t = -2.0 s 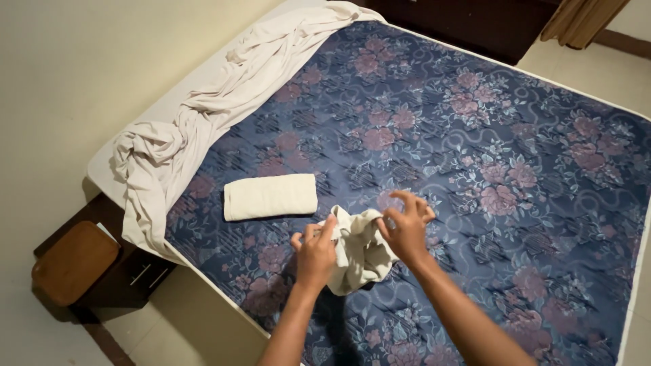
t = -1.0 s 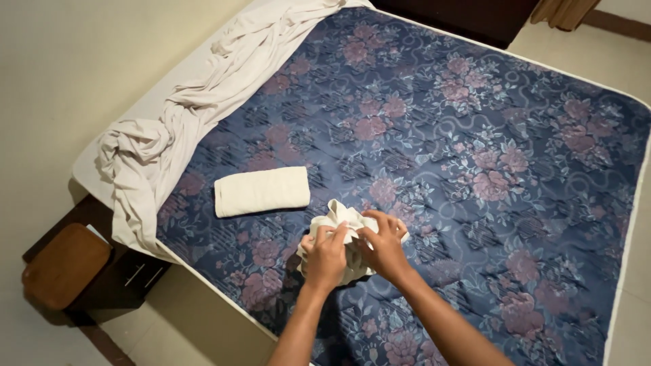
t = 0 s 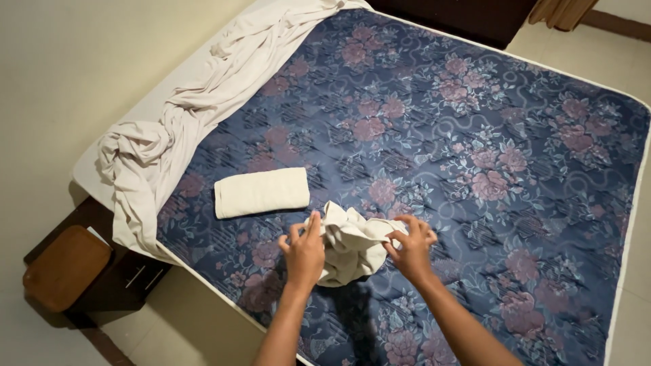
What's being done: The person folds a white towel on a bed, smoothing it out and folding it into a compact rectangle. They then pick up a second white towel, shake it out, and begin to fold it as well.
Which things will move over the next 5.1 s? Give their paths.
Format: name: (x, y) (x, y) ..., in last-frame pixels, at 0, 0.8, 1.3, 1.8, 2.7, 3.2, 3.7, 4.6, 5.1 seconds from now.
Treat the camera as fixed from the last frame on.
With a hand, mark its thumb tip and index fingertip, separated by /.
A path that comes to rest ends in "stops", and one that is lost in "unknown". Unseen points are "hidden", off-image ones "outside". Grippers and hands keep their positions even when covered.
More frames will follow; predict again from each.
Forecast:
left hand: (320, 236)/(316, 213) (345, 253)/(349, 228) (327, 242)/(330, 227) (331, 241)/(329, 235) (352, 252)/(349, 252) (348, 251)/(347, 252) (347, 255)/(348, 243) (359, 256)/(361, 249) (363, 243)/(362, 236)
right hand: (384, 244)/(388, 240) (356, 249)/(354, 240) (364, 248)/(363, 243) (357, 248)/(360, 246) (355, 238)/(362, 235) (350, 246)/(353, 244) (352, 250)/(353, 245) (367, 260)/(369, 252) (367, 244)/(370, 238)

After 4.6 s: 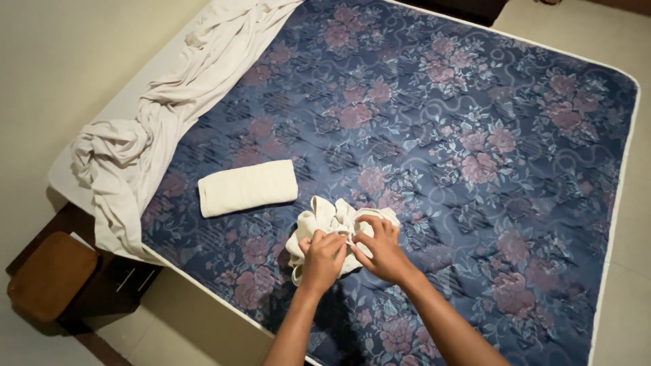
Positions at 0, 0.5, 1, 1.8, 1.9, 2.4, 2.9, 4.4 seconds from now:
white towel: (338, 235) (331, 229) (332, 235) (335, 234) (337, 234) (336, 228) (341, 219) (338, 217)
left hand: (345, 247)/(347, 239) (348, 234)/(347, 226) (352, 212)/(349, 206) (357, 211)/(354, 204) (350, 204)/(353, 199) (303, 186)/(309, 177) (297, 183)/(300, 174) (321, 187)/(327, 177)
right hand: (353, 251)/(355, 242) (352, 234)/(356, 228) (363, 207)/(359, 196) (374, 214)/(371, 205) (376, 218)/(374, 208) (396, 212)/(399, 209) (428, 190)/(428, 188) (362, 204)/(362, 197)

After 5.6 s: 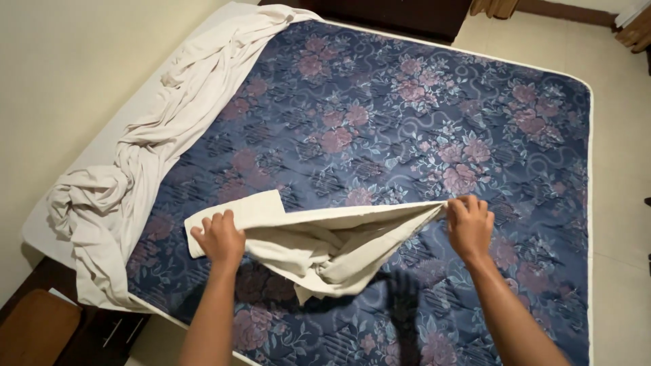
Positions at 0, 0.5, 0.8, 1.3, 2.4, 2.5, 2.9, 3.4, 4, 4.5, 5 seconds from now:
white towel: (331, 247) (332, 238) (334, 238) (325, 236) (333, 155) (336, 156) (350, 198) (351, 226) (359, 254) stops
left hand: (233, 228)/(230, 217) (213, 249)/(207, 243) (205, 251)/(197, 244) (217, 221)/(216, 215) (200, 141)/(194, 121) (209, 144)/(206, 128) (249, 221)/(246, 217) (260, 289)/(259, 280) outside/(254, 353) outside (300, 348)/(290, 325)
right hand: (448, 210)/(449, 204) (468, 203)/(469, 198) (471, 200)/(472, 195) (439, 204)/(434, 202) (485, 114)/(484, 111) (486, 122)/(484, 120) (460, 201)/(460, 199) (458, 255)/(459, 249) (497, 320)/(494, 302) (472, 360)/(470, 328) (449, 319)/(447, 291)

